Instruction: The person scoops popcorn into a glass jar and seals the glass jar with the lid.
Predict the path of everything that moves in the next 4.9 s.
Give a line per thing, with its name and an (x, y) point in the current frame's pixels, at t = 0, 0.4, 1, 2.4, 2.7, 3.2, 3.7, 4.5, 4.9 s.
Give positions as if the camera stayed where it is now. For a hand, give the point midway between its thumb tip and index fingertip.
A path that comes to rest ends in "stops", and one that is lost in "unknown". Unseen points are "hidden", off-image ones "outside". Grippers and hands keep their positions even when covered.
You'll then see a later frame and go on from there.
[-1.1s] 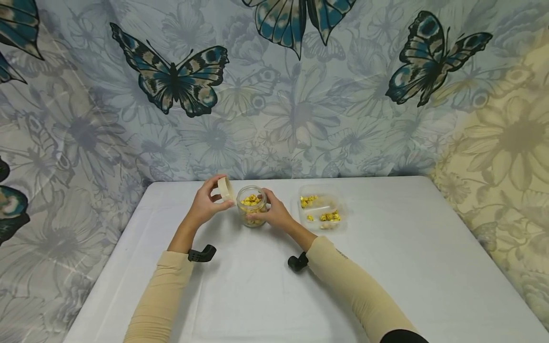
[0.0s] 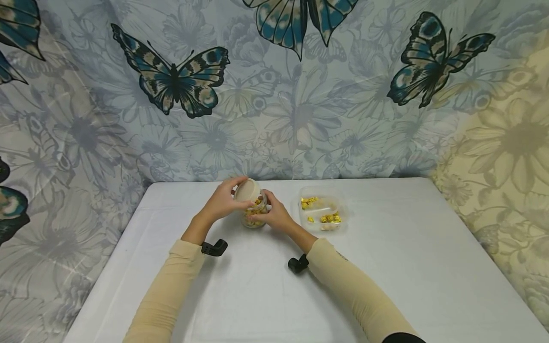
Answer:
left hand: (259, 190) (263, 194) (267, 198) (261, 197) (258, 195) (262, 195) (262, 194) (256, 195) (256, 195)

